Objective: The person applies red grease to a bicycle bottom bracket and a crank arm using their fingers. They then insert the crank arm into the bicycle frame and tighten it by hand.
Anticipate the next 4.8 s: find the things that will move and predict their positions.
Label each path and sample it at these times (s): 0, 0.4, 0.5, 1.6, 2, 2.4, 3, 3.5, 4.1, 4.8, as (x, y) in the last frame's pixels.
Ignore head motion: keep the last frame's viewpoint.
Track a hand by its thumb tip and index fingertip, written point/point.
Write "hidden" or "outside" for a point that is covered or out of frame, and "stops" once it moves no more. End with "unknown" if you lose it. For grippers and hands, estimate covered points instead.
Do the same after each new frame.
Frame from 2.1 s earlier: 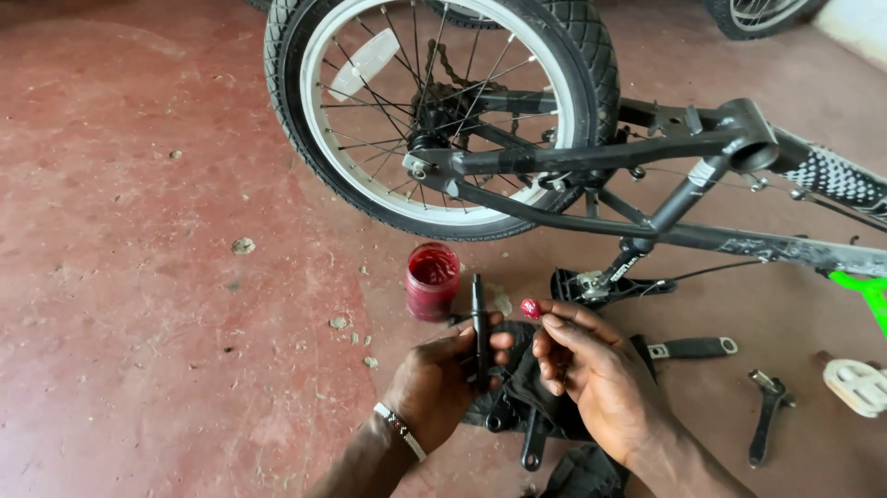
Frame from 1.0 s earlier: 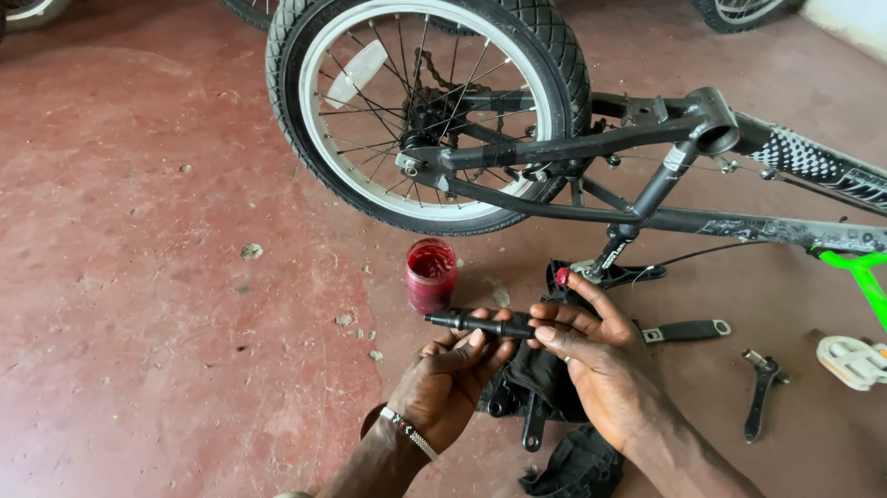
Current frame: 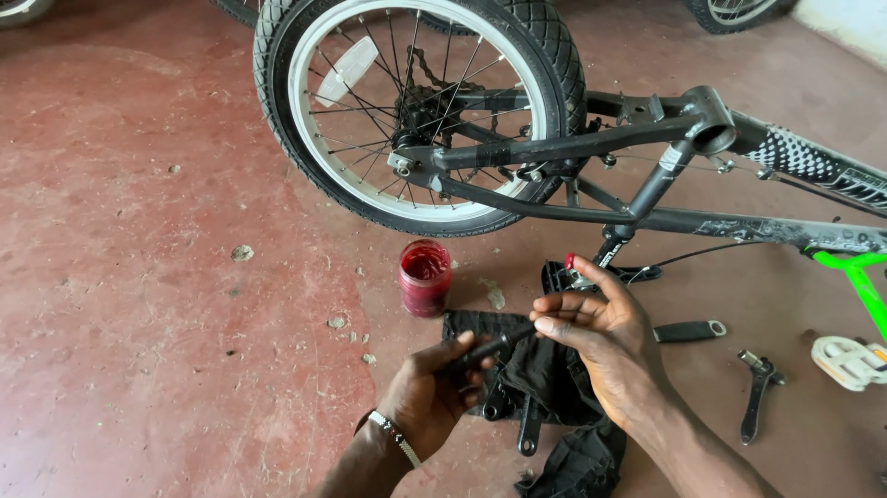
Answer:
black bottom bracket spindle: (488, 349) (481, 345) (481, 344) (512, 361) (513, 360) (513, 360) (516, 361) (513, 360) (503, 358) (498, 366)
left hand: (464, 339)/(485, 341) (467, 351)/(485, 333) (466, 350)/(485, 331) (498, 366)/(501, 346) (499, 366)/(501, 345) (500, 367)/(499, 346) (501, 368)/(502, 346) (499, 364)/(500, 344) (494, 358)/(514, 345) (495, 355)/(512, 357)
right hand: (548, 329)/(572, 259) (548, 324)/(536, 286) (546, 328)/(529, 296) (600, 289)/(567, 299) (599, 286)/(560, 302) (603, 286)/(557, 301) (603, 284)/(556, 302) (600, 283)/(558, 302) (613, 274)/(575, 275) (567, 263)/(557, 223)

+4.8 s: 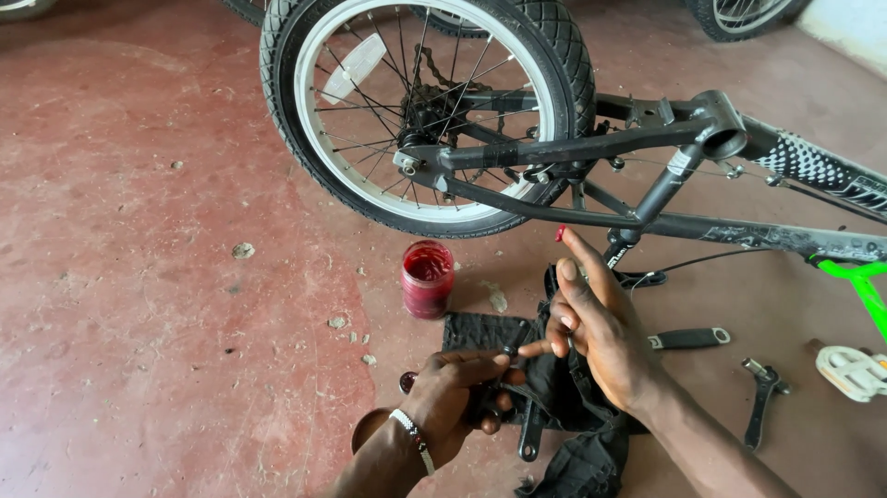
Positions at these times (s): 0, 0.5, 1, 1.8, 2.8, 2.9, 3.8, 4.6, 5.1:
black bottom bracket spindle: (500, 371) (505, 379) (510, 386) (479, 348) (490, 354) (490, 354) (485, 364) (489, 362) (491, 355)
left hand: (498, 360)/(514, 363) (499, 369)/(513, 378) (509, 373)/(521, 385) (466, 351)/(467, 337) (476, 355)/(481, 352) (476, 355)/(483, 349) (471, 346)/(492, 345) (471, 344)/(493, 347) (480, 351)/(504, 337)
right hand: (572, 269)/(562, 228) (579, 262)/(535, 234) (589, 266)/(538, 238) (608, 259)/(564, 280) (619, 258)/(564, 297) (616, 260)/(564, 298) (553, 291)/(495, 322) (551, 301)/(499, 309) (557, 307)/(502, 312)

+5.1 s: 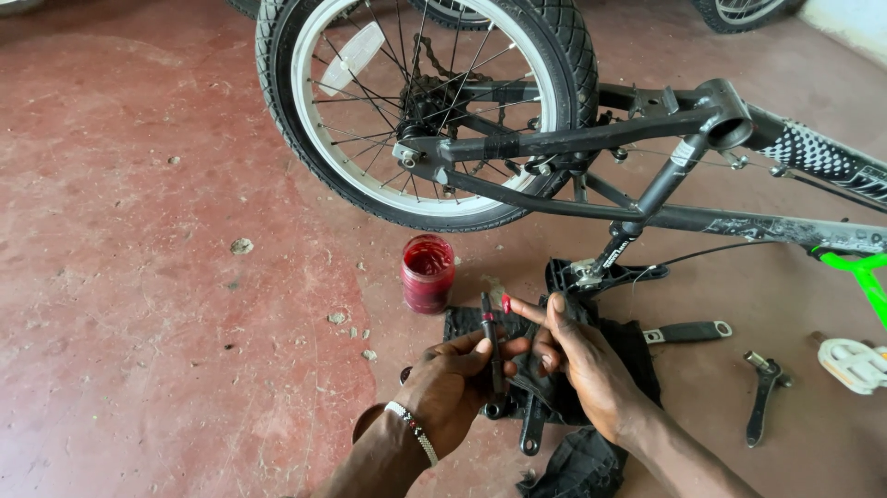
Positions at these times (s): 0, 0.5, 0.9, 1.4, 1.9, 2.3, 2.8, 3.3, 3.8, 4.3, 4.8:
left hand: (482, 344)/(507, 331) (495, 345)/(500, 338) (495, 340)/(503, 336) (492, 342)/(505, 344) (506, 343)/(506, 344) (505, 351)/(495, 344) (504, 346)/(489, 346) (503, 352)/(484, 344) (509, 357)/(487, 346) (507, 354)/(503, 349) (478, 355)/(487, 340)
right hand: (562, 300)/(505, 305) (543, 314)/(511, 299) (539, 320)/(502, 312) (569, 300)/(508, 310) (558, 300)/(497, 318) (562, 299)/(505, 309) (535, 325)/(514, 304) (555, 307)/(517, 303) (542, 312)/(514, 301) (556, 310)/(519, 301) (569, 297)/(515, 314)

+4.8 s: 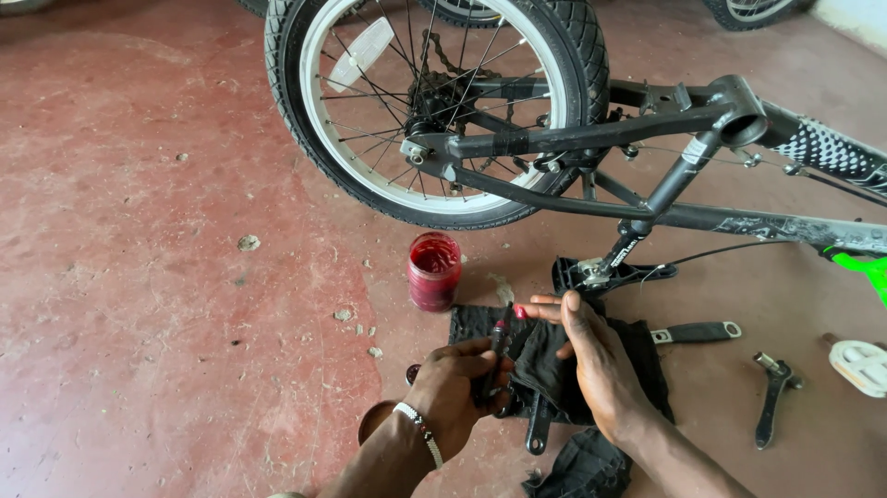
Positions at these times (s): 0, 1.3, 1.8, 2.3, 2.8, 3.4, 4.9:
black bottom bracket spindle: (496, 354) (497, 356) (498, 357) (497, 357) (501, 358) (501, 359) (455, 351)
left hand: (484, 356)/(493, 341) (510, 368)/(488, 346) (513, 363)/(492, 349) (506, 355)/(492, 347) (507, 359)/(496, 349) (500, 343)/(509, 347) (454, 365)/(462, 348)
right hand: (576, 299)/(522, 316) (538, 333)/(510, 318) (528, 345)/(499, 331) (548, 325)/(535, 303) (552, 320)/(535, 305) (538, 334)/(528, 307) (485, 352)/(500, 314)

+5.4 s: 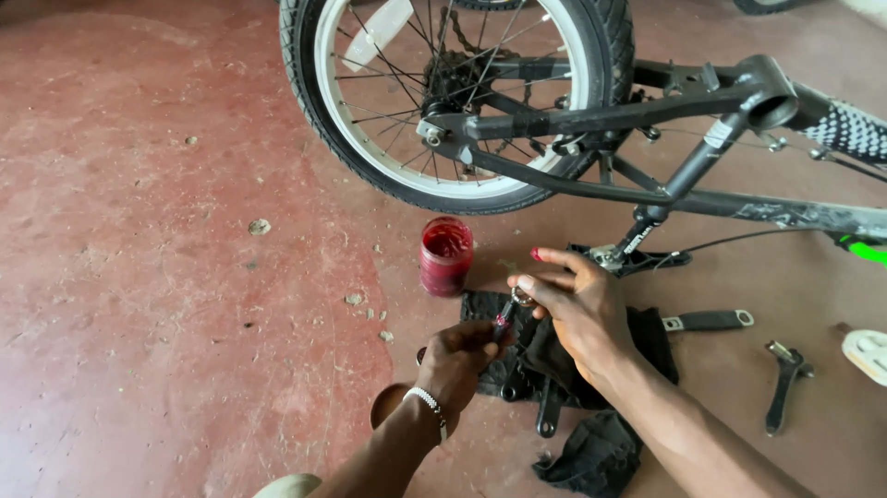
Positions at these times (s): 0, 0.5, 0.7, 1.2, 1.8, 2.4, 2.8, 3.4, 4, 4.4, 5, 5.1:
black bottom bracket spindle: (495, 336) (495, 323) (498, 317) (505, 310) (503, 307) (500, 306) (499, 310) (502, 316) (483, 303) (485, 306) (490, 318) (491, 315)
small metal bearing ring: (523, 295) (516, 290) (516, 295) (524, 300) (520, 301) (519, 296) (516, 298) (520, 298) (494, 284) (499, 287) (507, 297) (506, 294)
left hand: (489, 351)/(497, 326) (491, 338)/(500, 311) (493, 332)/(507, 304) (498, 325)/(517, 300) (497, 319)/(503, 299) (494, 311)/(497, 299) (494, 309)/(491, 307) (499, 310)/(498, 314) (488, 307)/(476, 304) (485, 304)/(484, 306) (492, 314)/(492, 317) (491, 312)/(491, 316)
right hand: (527, 286)/(536, 255) (525, 293)/(521, 251) (528, 310)/(529, 252) (525, 315)/(528, 250) (527, 320)/(531, 252) (530, 308)/(538, 252) (549, 279)/(520, 276) (570, 270)/(531, 263) (568, 285)/(534, 269) (533, 307)/(507, 282) (552, 277)/(525, 250) (552, 278)/(522, 256)

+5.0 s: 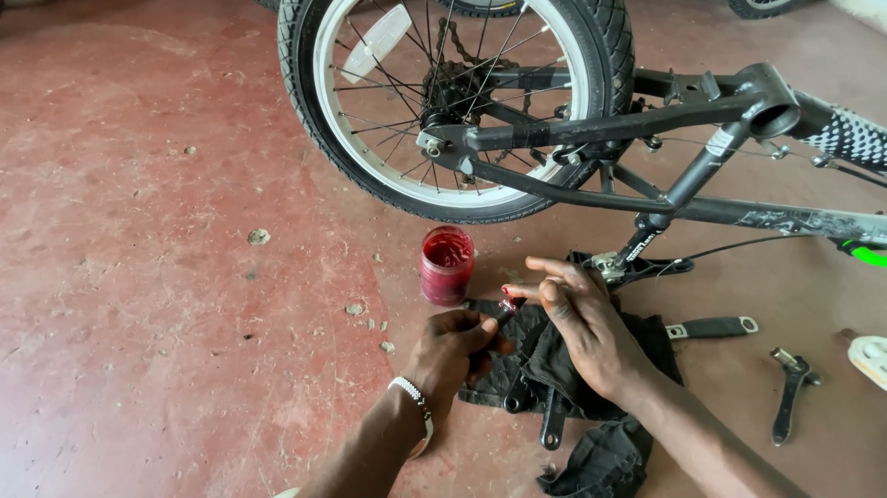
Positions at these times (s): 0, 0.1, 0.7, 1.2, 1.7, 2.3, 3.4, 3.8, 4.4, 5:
small metal bearing ring: (507, 304) (507, 302) (499, 297) (497, 297) (491, 291) (491, 296) (486, 299) (492, 296) (488, 294) (495, 293)
left hand: (492, 321)/(492, 325) (491, 319)/(492, 323) (477, 308)/(500, 326) (475, 314)/(494, 324) (473, 304)/(498, 308) (485, 313)/(490, 316) (500, 325)/(483, 325) (483, 317)/(493, 323) (488, 313)/(494, 319) (491, 314)/(499, 320)
right hand: (552, 284)/(525, 258) (552, 286)/(522, 264) (553, 294)/(527, 274) (555, 291)/(510, 296) (563, 280)/(513, 303) (567, 276)/(507, 306) (554, 281)/(499, 305) (553, 290)/(504, 285) (509, 322)/(506, 307) (545, 330)/(515, 293)

